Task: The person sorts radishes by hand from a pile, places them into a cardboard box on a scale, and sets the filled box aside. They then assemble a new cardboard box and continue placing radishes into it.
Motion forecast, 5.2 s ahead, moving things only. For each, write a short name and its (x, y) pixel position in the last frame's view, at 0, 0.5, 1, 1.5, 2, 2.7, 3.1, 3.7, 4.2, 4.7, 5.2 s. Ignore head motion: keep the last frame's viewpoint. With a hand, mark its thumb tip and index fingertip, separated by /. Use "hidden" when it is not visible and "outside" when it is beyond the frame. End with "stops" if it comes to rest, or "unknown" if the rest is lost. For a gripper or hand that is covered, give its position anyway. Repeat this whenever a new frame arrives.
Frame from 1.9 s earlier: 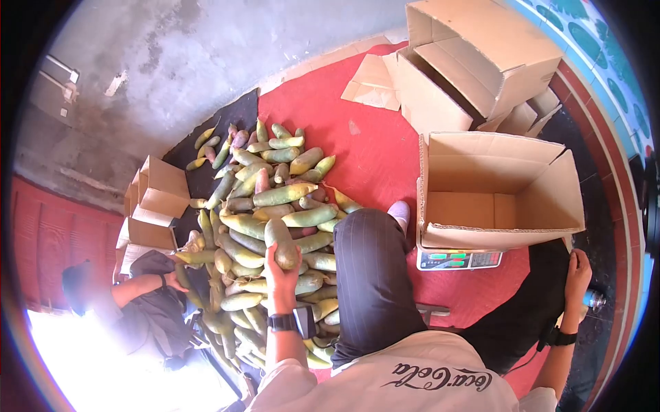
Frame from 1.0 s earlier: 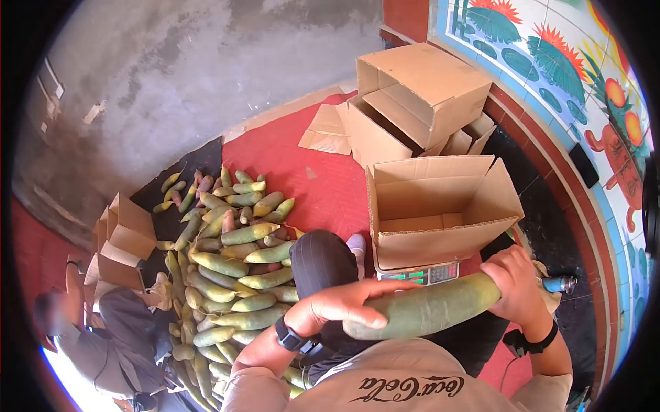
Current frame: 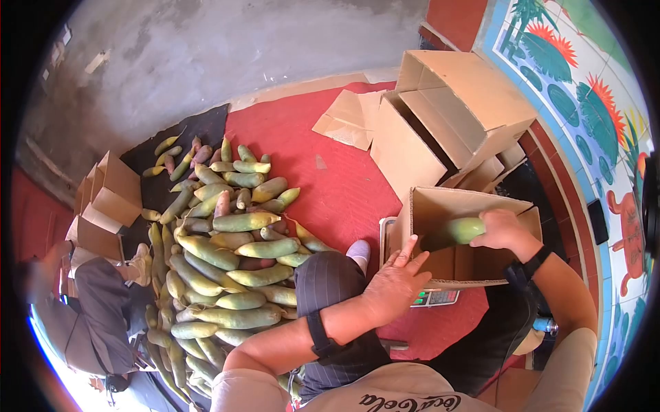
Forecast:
green radish with yellow tip: (454, 232) (449, 241) (445, 253) stops
green radish with pale tip: (260, 275) (260, 275) (260, 275) (260, 275) (270, 276) (266, 265) (394, 271) (515, 247) (477, 257) (459, 270) (459, 270)
left hand: (416, 288)/(427, 275) (414, 287)/(428, 271) (416, 284)/(431, 264) (284, 243)/(280, 228) (258, 289)/(250, 267) (267, 289)/(252, 287) (379, 339)/(362, 290) (425, 297)/(435, 258) (421, 303)/(433, 275) (420, 295)/(432, 270) (302, 248)/(302, 235)
right hand: (474, 245)/(485, 228) (477, 248)/(479, 246) (501, 258)/(497, 246) (553, 290)/(555, 281) (536, 296)/(536, 290) (538, 295)/(538, 289) (512, 320)/(531, 299) (538, 282)/(555, 251) (496, 268)/(499, 250) (505, 261)/(502, 255) (546, 298)/(548, 287)

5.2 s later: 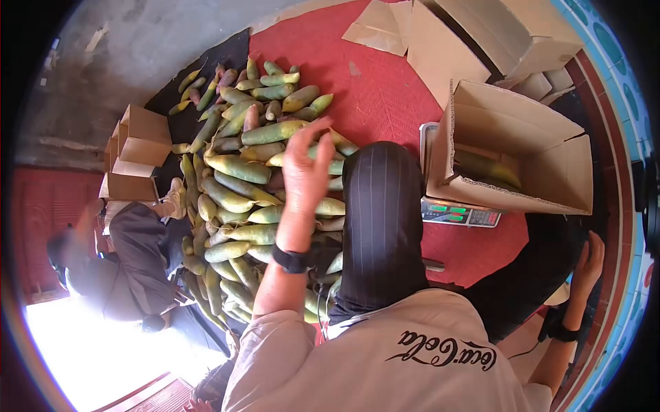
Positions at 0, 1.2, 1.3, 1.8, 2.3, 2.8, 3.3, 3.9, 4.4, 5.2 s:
short half-yellow green radish: (328, 207) (289, 195) (282, 175) (422, 151) (472, 213) (557, 182) (538, 193) (475, 147) stops
long pale green and yellow radish: hidden hidden hidden hidden hidden hidden (321, 204) (321, 204) (321, 204) (306, 200)
left hand: (329, 140)/(328, 126) (277, 183)/(260, 182) (264, 168)/(255, 169) (420, 148)/(435, 118) (487, 175)/(492, 166) (482, 190)/(488, 170) (478, 196)/(484, 180) (465, 172)/(470, 165) (302, 175)/(303, 173) (337, 219)/(340, 206)
right hand: (589, 244)/(592, 232) (572, 249)/(574, 242) (572, 251)/(574, 243) (568, 259)/(583, 250) (537, 270)/(540, 264) (609, 200)/(604, 214) (554, 181)/(558, 191) (591, 236)/(589, 238) (571, 242)/(570, 245) (568, 240)/(568, 244)

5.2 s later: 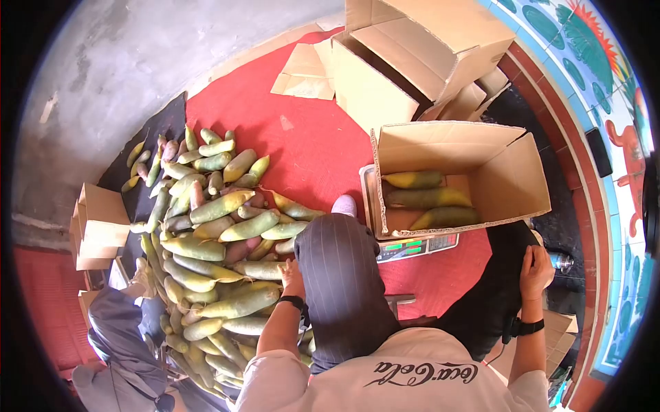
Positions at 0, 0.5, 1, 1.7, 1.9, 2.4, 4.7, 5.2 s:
long pale green and yellow radish: (263, 270) (261, 274) (237, 267) (437, 348) (457, 320) (517, 185) hidden hidden
left hand: (298, 278)/(299, 265) (297, 276)/(296, 268) (193, 276)/(189, 269) (370, 350)/(379, 299) (385, 304)/(399, 265) (413, 276)/(418, 233) unknown
right hand: (531, 247)/(531, 251) (531, 247)/(532, 252) (533, 250)/(535, 254) (450, 335)/(476, 296) (470, 331)/(499, 293) (541, 226)/(557, 194) unknown

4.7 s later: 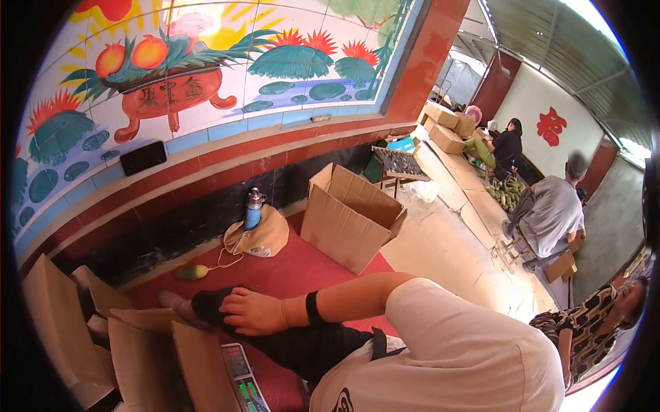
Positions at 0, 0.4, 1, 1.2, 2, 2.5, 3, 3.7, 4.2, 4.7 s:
large thick green radish: hidden hidden hidden hidden outside outside hidden outside (159, 384) (182, 397)

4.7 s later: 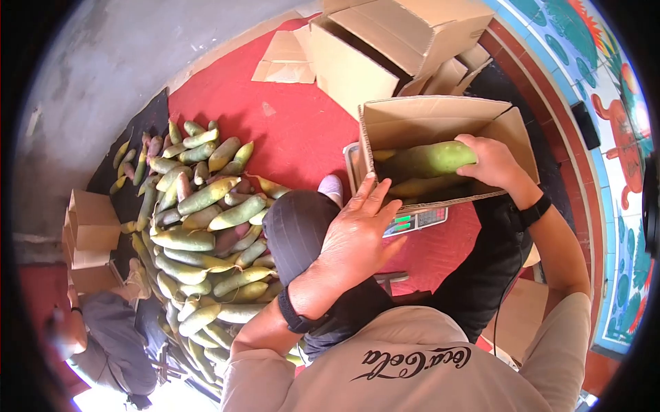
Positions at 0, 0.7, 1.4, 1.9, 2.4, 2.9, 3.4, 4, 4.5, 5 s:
long grey-green radish: (242, 313) (242, 313) (243, 312) (243, 312) (242, 313) (231, 279) (255, 279) (263, 265) (258, 268) (218, 210)
left hand: (398, 237)/(397, 202) (397, 233)/(396, 196) (246, 243)/(238, 236) (280, 305)/(271, 297) (274, 316)/(270, 304) (247, 281)/(225, 274) (240, 283)/(228, 286) (265, 270)/(245, 260) (261, 274)/(245, 266) (190, 283)/(170, 260)
right hand: (466, 169)/(462, 140) (534, 199)/(533, 187) (528, 221)/(529, 213) (527, 219)/(526, 212) (527, 219)/(527, 212) (527, 220)/(527, 214) (529, 222)/(528, 215) (528, 224)/(529, 218) stops

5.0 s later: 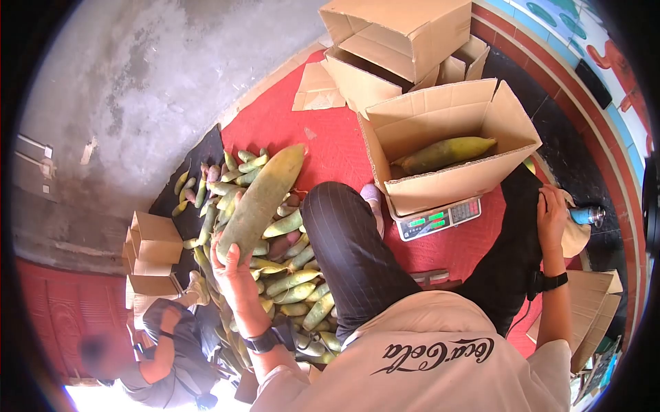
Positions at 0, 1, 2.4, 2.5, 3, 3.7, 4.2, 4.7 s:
long grey-green radish: (261, 203) (435, 221) (445, 161) stops
left hand: (234, 246)/(222, 234) (374, 218)/(362, 178) (390, 213)/(387, 185) (390, 213)/(386, 186) (383, 212)/(383, 188) (374, 206)/(375, 185) stops
right hand: (543, 196)/(544, 190) (487, 247)/(503, 198) (543, 182)/(544, 173) (542, 188)/(543, 181) (539, 192)/(540, 184) (544, 195)/(546, 188) stops

